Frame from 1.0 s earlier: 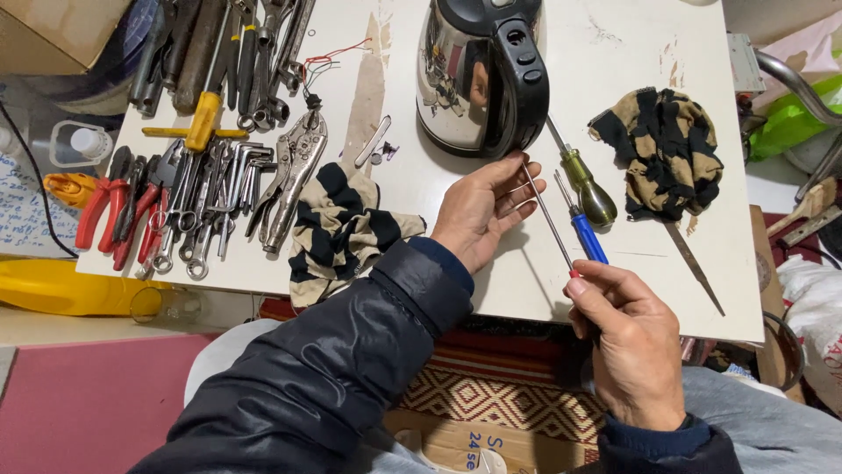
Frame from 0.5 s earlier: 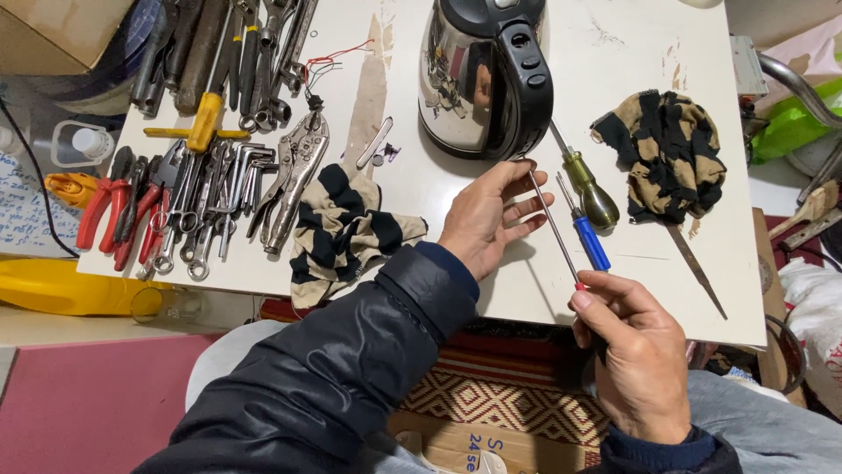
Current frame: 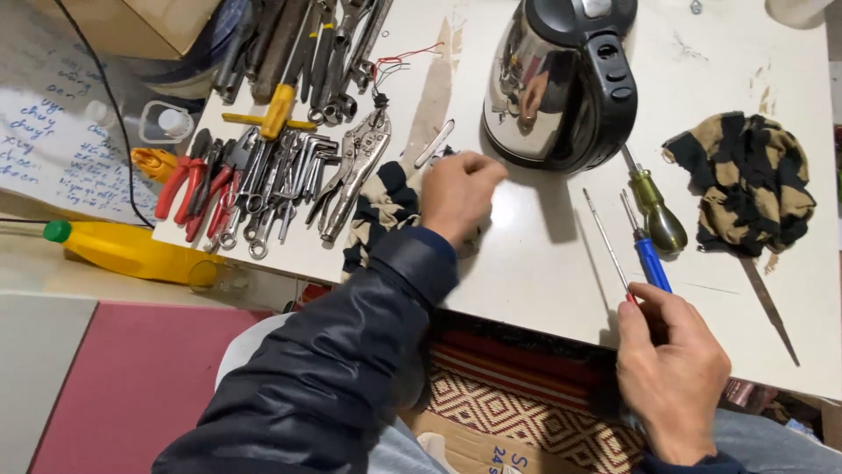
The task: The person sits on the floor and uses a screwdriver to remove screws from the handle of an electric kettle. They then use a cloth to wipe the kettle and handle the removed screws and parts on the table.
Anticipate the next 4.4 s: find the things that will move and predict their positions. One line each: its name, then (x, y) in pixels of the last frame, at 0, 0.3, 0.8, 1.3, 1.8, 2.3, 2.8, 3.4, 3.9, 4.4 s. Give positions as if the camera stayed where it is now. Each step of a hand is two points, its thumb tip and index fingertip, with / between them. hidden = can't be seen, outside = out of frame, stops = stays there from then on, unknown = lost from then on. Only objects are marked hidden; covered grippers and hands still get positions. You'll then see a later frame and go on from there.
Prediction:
red and black screwdriver: (626, 288) (612, 258) (616, 219) hidden hidden hidden hidden (652, 209) stops
black kettle lid with handle cover: (603, 47) (603, 47) (603, 47) (603, 47) (603, 47) (601, 57) (610, 60) (632, 50) (810, 106) outside
small black plastic button: hidden hidden hidden hidden hidden hidden hidden (587, 197) (587, 197) (595, 265)
left hand: (500, 171)/(502, 175) (430, 157)/(424, 168) (425, 155)/(421, 159) (441, 164)/(438, 157) (563, 108)/(573, 113) (595, 61)/(596, 95) (604, 80)/(618, 93) (589, 84)/(613, 95) (557, 88)/(564, 90) (605, 280)/(596, 255)
right hand: (627, 305)/(634, 287) (607, 279)/(615, 258) (612, 239)/(620, 224) (646, 196)/(659, 184) (594, 124)/(651, 94) (590, 114)/(626, 107) (607, 116)/(637, 104) (638, 106)/(662, 95) (826, 65)/(820, 90) outside

